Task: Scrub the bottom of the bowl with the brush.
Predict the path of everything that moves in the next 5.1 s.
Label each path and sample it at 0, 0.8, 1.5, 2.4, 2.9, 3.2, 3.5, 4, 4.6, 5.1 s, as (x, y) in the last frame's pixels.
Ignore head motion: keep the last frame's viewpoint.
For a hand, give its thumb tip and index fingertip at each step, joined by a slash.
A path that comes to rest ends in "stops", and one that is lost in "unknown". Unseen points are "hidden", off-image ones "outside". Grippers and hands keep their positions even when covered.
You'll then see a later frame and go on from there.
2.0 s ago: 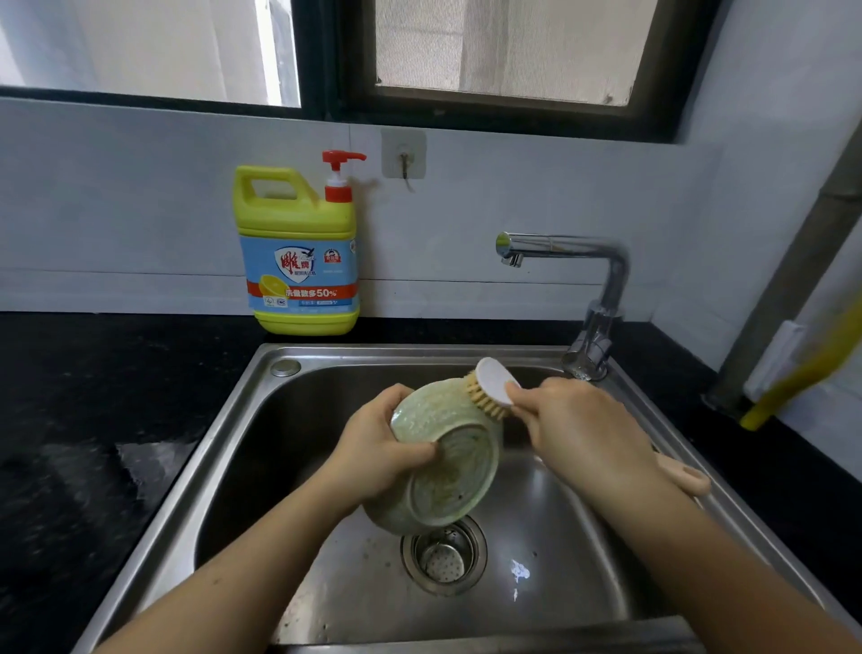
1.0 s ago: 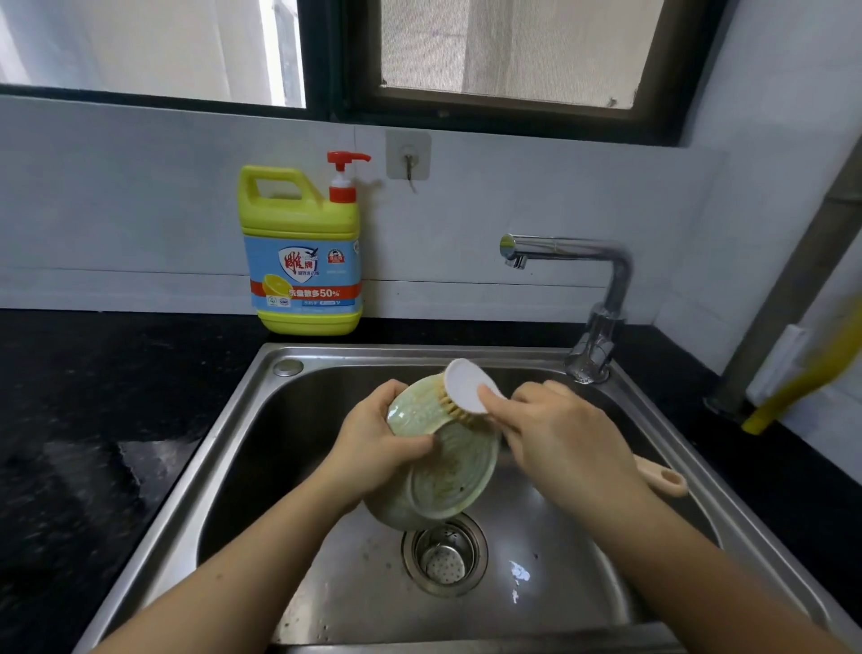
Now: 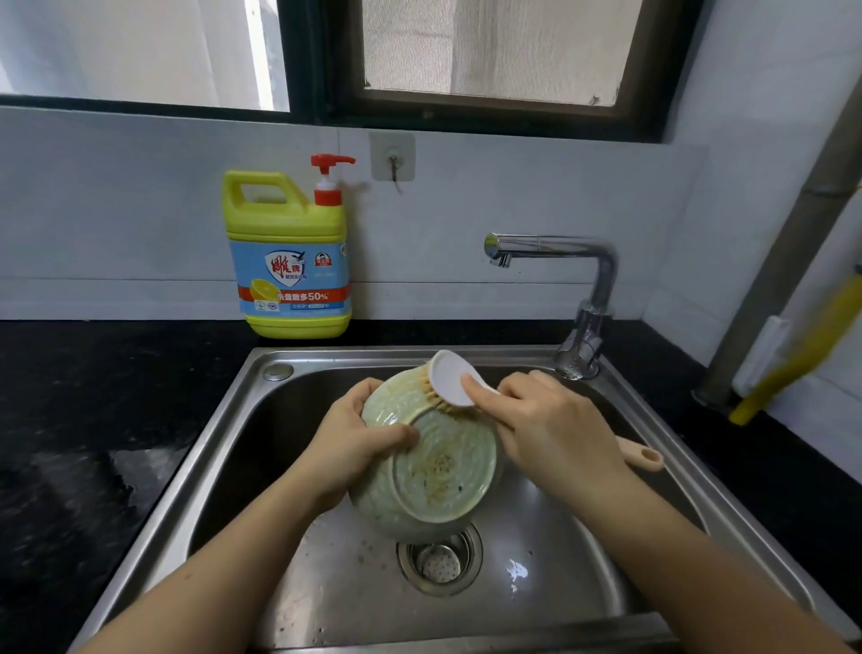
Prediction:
pale green ceramic bowl: (426, 452) (421, 436) (395, 394) (382, 384) (434, 444) (418, 414) stops
dish brush with white head and beige handle: (536, 415) (584, 414) (549, 412) (544, 416) (553, 410) (556, 429) (504, 442) (505, 438) (530, 428) (540, 427)
left hand: (420, 440)/(407, 399) (392, 424)/(388, 376) (357, 378)/(352, 363) (345, 378)/(338, 355) (411, 422)/(404, 382) (393, 395)/(377, 367) (409, 401)/(390, 368) (404, 404)/(386, 367) (404, 400)/(382, 365) (401, 397)/(383, 366)
right hand: (487, 427)/(469, 386) (526, 384)/(507, 355) (504, 409)/(488, 366) (501, 410)/(479, 372) (515, 424)/(489, 369) (529, 446)/(502, 379) (482, 457)/(447, 392) (483, 460)/(446, 393) (505, 452)/(473, 385) (514, 446)/(481, 380)

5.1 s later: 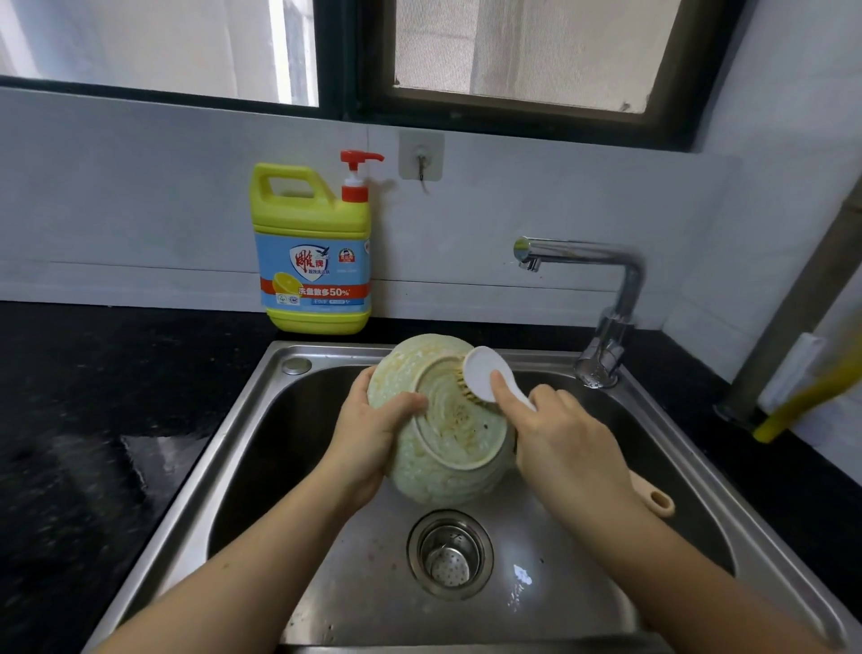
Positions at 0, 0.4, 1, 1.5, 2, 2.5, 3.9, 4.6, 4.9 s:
pale green ceramic bowl: (442, 419) (435, 416) (433, 421) (443, 423) (443, 429) (437, 426) (418, 415) (444, 427) (436, 425)
dish brush with white head and beige handle: (563, 434) (557, 433) (541, 436) (566, 426) (547, 432) (551, 441) (561, 458) (578, 428) (573, 442)
left hand: (424, 397)/(406, 364) (413, 383)/(396, 362) (410, 385)/(396, 369) (419, 386)/(404, 370) (424, 389)/(409, 373) (417, 394)/(402, 373) (404, 388)/(386, 367) (420, 394)/(405, 375) (416, 392)/(400, 374)
right hand: (535, 452)/(504, 384) (522, 458)/(490, 395) (501, 461)/(459, 420) (516, 434)/(485, 392) (491, 446)/(463, 409) (491, 450)/(455, 427) (495, 443)/(462, 417) (519, 416)/(491, 380) (507, 440)/(472, 418)

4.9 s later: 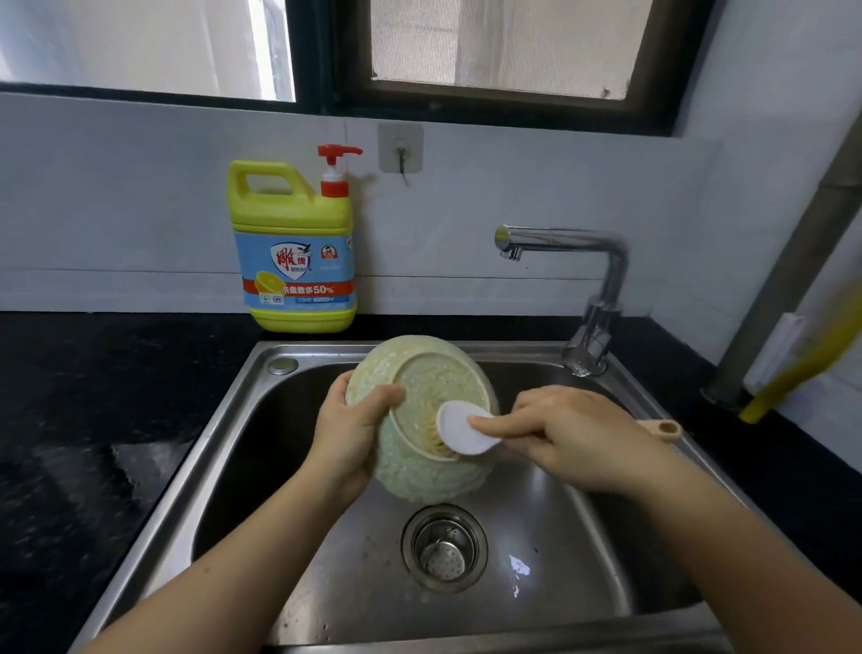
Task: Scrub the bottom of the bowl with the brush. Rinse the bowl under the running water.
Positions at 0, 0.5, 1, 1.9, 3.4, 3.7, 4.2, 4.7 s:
pale green ceramic bowl: (423, 418) (419, 414) (419, 411) (435, 412) (474, 396) (481, 401) (483, 409) (483, 412)
dish brush with white head and beige handle: (559, 429) (529, 441) (510, 409) (608, 335) (606, 333) (605, 336) (609, 388) (598, 389)
left hand: (402, 386)/(385, 368) (399, 386)/(384, 368) (400, 381)/(384, 363) (407, 372)/(388, 363) (448, 367)/(428, 356) (451, 370)/(433, 361) (453, 382)/(435, 371) (453, 388)/(435, 375)
right hand: (493, 430)/(458, 409) (463, 432)/(426, 408) (449, 403)/(419, 371) (590, 328)/(599, 296) (586, 320)/(589, 311) (585, 319)/(590, 308) (546, 365)/(543, 336) (547, 371)/(534, 362)

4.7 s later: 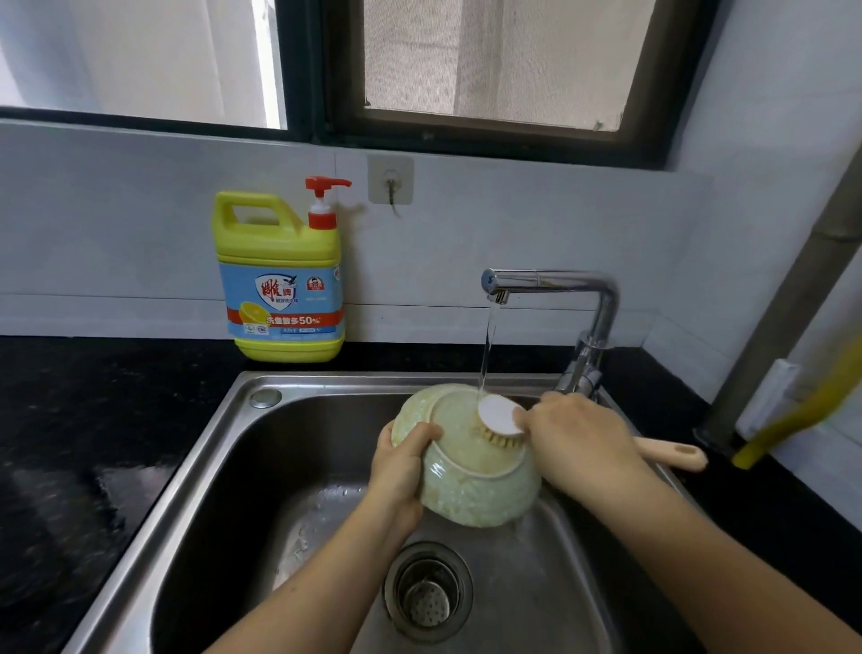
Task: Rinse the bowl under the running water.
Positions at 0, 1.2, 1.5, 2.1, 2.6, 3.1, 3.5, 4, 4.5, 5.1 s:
pale green ceramic bowl: (469, 454) (468, 454) (473, 463) (482, 455) (477, 475) (479, 471) (468, 443) (464, 445) (456, 439) (461, 435)
dish brush with white head and beige handle: (586, 437) (556, 441) (572, 444) (561, 423) (530, 406) (538, 397) (584, 430) (560, 429) (573, 440) (552, 452)
left hand: (438, 429)/(421, 413) (444, 424)/(433, 416) (448, 432)/(435, 424) (464, 446)/(444, 411) (477, 462)/(464, 417) (477, 459)/(466, 418) (441, 424)/(425, 399) (440, 418)/(422, 402) (436, 426)/(412, 397) (437, 414)/(416, 393)
right hand: (533, 416)/(521, 404) (489, 422)/(465, 408) (524, 416)/(514, 405) (505, 401)/(475, 380) (478, 398)/(454, 379) (485, 383)/(463, 360) (534, 405)/(516, 361) (507, 405)/(485, 376) (525, 419)/(503, 381) (494, 423)/(512, 384)

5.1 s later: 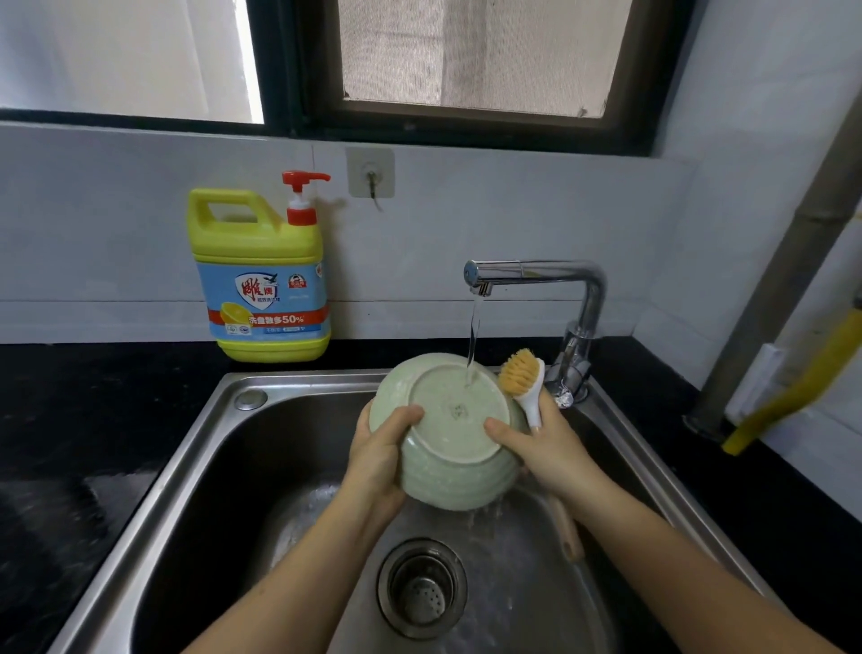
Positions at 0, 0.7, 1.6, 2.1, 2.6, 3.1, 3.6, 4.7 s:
pale green ceramic bowl: (448, 430) (449, 474) (444, 441) (439, 428) (409, 402) (412, 393) (422, 407) (441, 437)
dish brush with white head and beige handle: (540, 445) (534, 440) (562, 416) (567, 407) (563, 448) (496, 489) (555, 446) (553, 438)
left hand: (423, 410)/(403, 389) (450, 443)/(440, 410) (439, 422)/(419, 386) (408, 406)/(397, 379) (376, 386)/(360, 374) (391, 392)/(379, 388) (395, 401)/(373, 380) (417, 413)/(395, 392)
right hand: (481, 418)/(499, 378) (463, 433)/(443, 381) (509, 381)/(482, 332) (514, 383)/(496, 337) (524, 447)/(497, 395) (450, 485)/(408, 452) (513, 413)/(501, 376) (511, 425)/(488, 367)

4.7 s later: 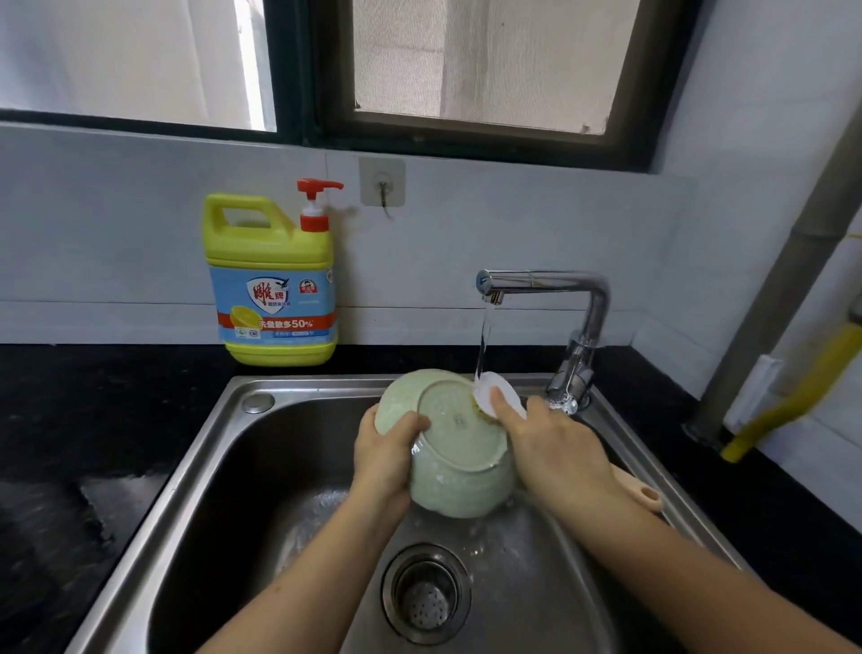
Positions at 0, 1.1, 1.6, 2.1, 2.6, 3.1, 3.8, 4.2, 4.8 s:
pale green ceramic bowl: (450, 442) (442, 434) (456, 426) (466, 427) (450, 435) (450, 438) (464, 439) (437, 437) (439, 451)
dish brush with white head and beige handle: (560, 444) (560, 480) (574, 503) (558, 495) (550, 494) (508, 493) (473, 442) (532, 473) (560, 464)
left hand: (426, 418)/(404, 397) (446, 419)/(427, 390) (474, 481)/(481, 458) (427, 478)/(436, 389) (390, 423)/(403, 418) (381, 421)/(406, 419) (382, 419)/(419, 427) (389, 438)/(388, 417) (396, 456)/(395, 424)
right hand: (519, 431)/(496, 374) (521, 417)/(509, 413) (538, 404)/(514, 457) (509, 461)/(507, 452) (502, 454)/(496, 447) (439, 477)/(424, 442) (432, 435)/(423, 402) (467, 478)/(463, 472) (511, 457)/(506, 456)

